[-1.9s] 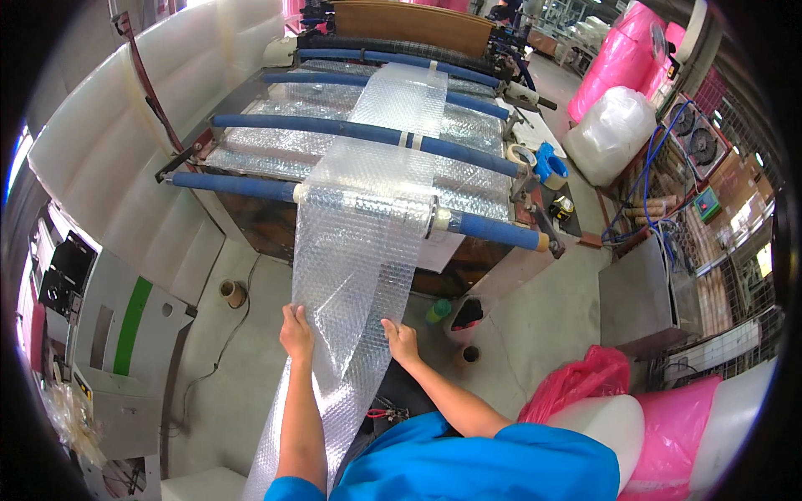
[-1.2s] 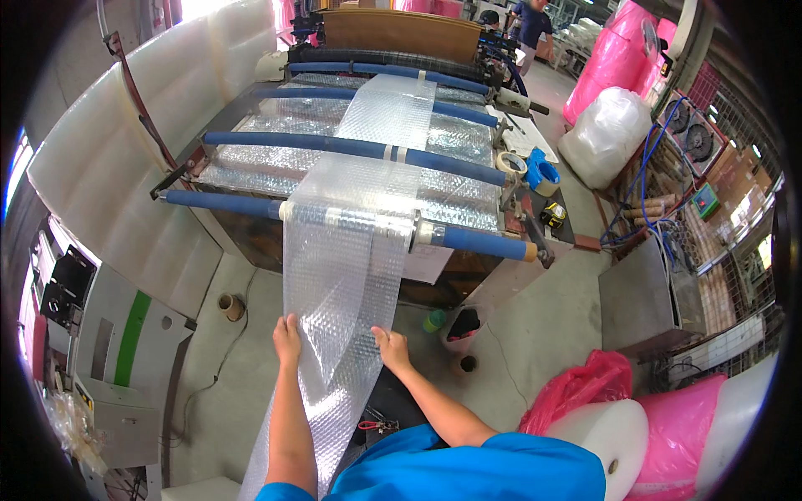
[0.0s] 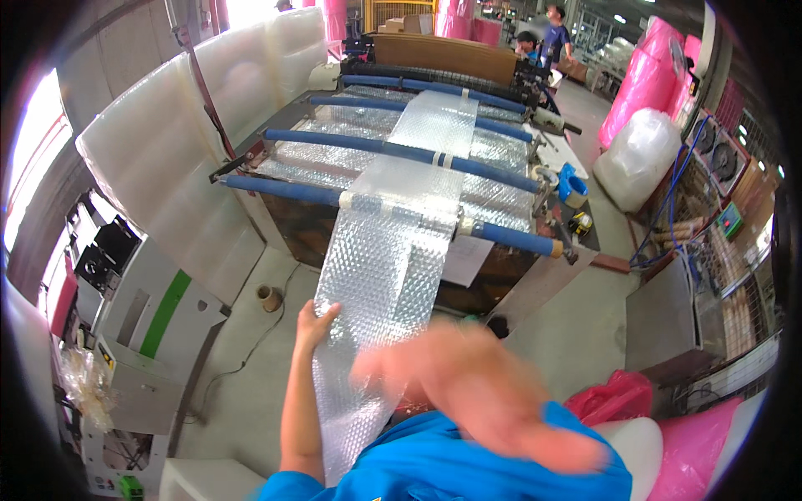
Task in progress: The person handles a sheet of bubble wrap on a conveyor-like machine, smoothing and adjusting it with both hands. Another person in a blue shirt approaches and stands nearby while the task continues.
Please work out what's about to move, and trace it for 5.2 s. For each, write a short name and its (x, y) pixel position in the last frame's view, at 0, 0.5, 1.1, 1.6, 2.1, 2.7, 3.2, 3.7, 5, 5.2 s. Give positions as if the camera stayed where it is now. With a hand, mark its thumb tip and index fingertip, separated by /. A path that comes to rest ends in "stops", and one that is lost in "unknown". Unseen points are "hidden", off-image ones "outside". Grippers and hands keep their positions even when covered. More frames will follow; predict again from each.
left hand: (338, 306)/(327, 305) (343, 305)/(331, 305) (350, 313)/(331, 307) (362, 308)/(339, 298) (366, 244)/(341, 236) (326, 292)/(309, 289) (348, 317)/(315, 301) (370, 306)/(337, 293) (376, 246)/(342, 232) (373, 248)/(339, 236)

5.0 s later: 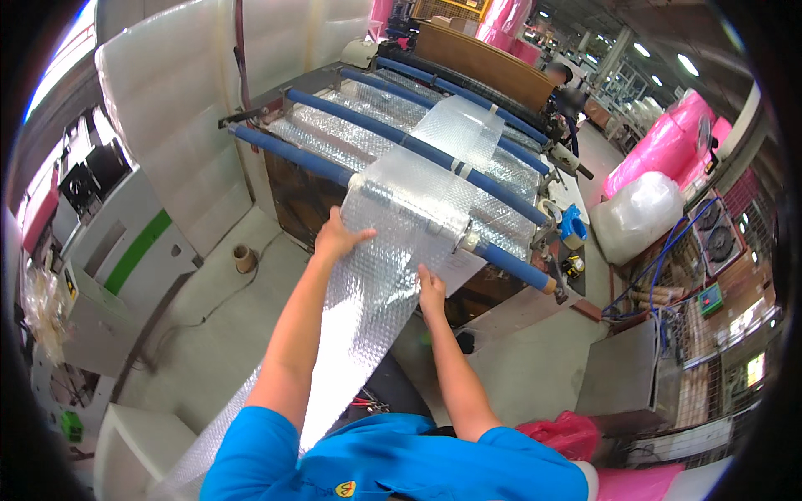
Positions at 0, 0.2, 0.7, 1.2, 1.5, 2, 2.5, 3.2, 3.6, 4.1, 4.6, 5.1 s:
clear bubble wrap sheet: (382, 266) (381, 268) (367, 273) (374, 278) (374, 276) (374, 275) (375, 274) (379, 274) (367, 275) stops
left hand: (372, 236)/(341, 213) (369, 238)/(336, 216) (304, 312)/(278, 296) (340, 301)/(314, 297) (338, 303)/(311, 298) (336, 303)/(310, 296) (336, 306)/(310, 299) (368, 231)/(339, 218) (314, 298)/(295, 292) (328, 300)/(306, 295) (334, 295)/(312, 291) (336, 296)/(313, 291)
right hand: (421, 268)/(417, 274) (416, 272)/(417, 275) (382, 353)/(378, 371) (390, 318)/(389, 331) (387, 323)/(386, 328) (387, 323)/(386, 326) (385, 325)/(383, 333) (425, 260)/(418, 268) (384, 325)/(380, 339) (390, 317)/(386, 330) (393, 311)/(391, 323) (394, 310)/(390, 321)

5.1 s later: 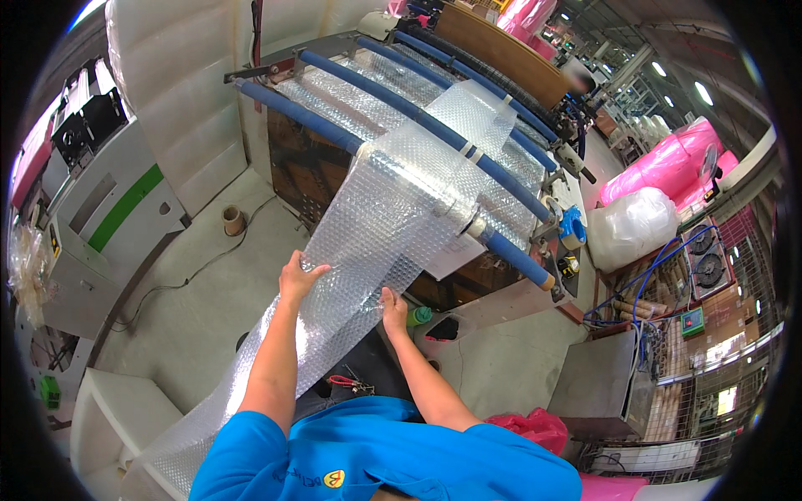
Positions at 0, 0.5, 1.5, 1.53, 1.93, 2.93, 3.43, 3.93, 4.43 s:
left hand: (328, 268)/(304, 260) (340, 254)/(312, 247) (292, 254)/(283, 255) (291, 255)/(282, 256) (310, 257)/(300, 260) (300, 253)/(295, 262) (324, 224)/(319, 229) (345, 242)/(323, 223) (320, 284)/(287, 262)
right hand: (386, 288)/(380, 299) (398, 275)/(392, 289) (370, 331)/(367, 349) (371, 333)/(368, 352) (376, 315)/(372, 330) (377, 313)/(373, 327) (400, 283)/(394, 296) (398, 273)/(393, 276) (376, 317)/(368, 335)

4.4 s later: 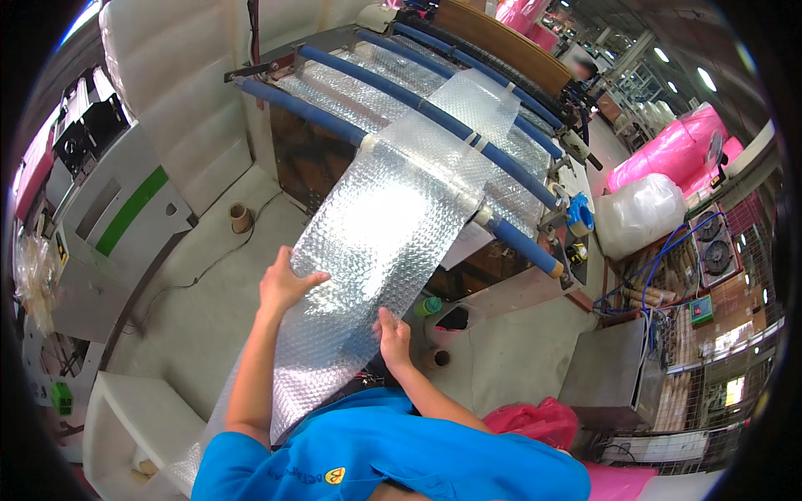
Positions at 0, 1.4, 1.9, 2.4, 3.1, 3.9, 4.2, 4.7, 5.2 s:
clear bubble wrap sheet: (370, 244) (374, 247) (380, 241) (383, 239) (376, 245) (378, 244) (380, 244) (382, 241) (388, 239)
left hand: (328, 277)/(295, 257) (339, 270)/(316, 252) (355, 242)/(331, 223) (377, 203)/(347, 177) (304, 220)/(298, 236) (334, 242)/(312, 248) (337, 243)/(315, 245) (341, 237)/(319, 236) (379, 173)/(350, 166)
right hand: (385, 308)/(377, 327) (386, 296)/(381, 309) (407, 269)/(400, 288) (424, 244)/(419, 247) (401, 302)/(397, 324) (399, 294)/(395, 312) (399, 292)/(394, 309) (401, 288)/(396, 305) (444, 225)/(434, 236)

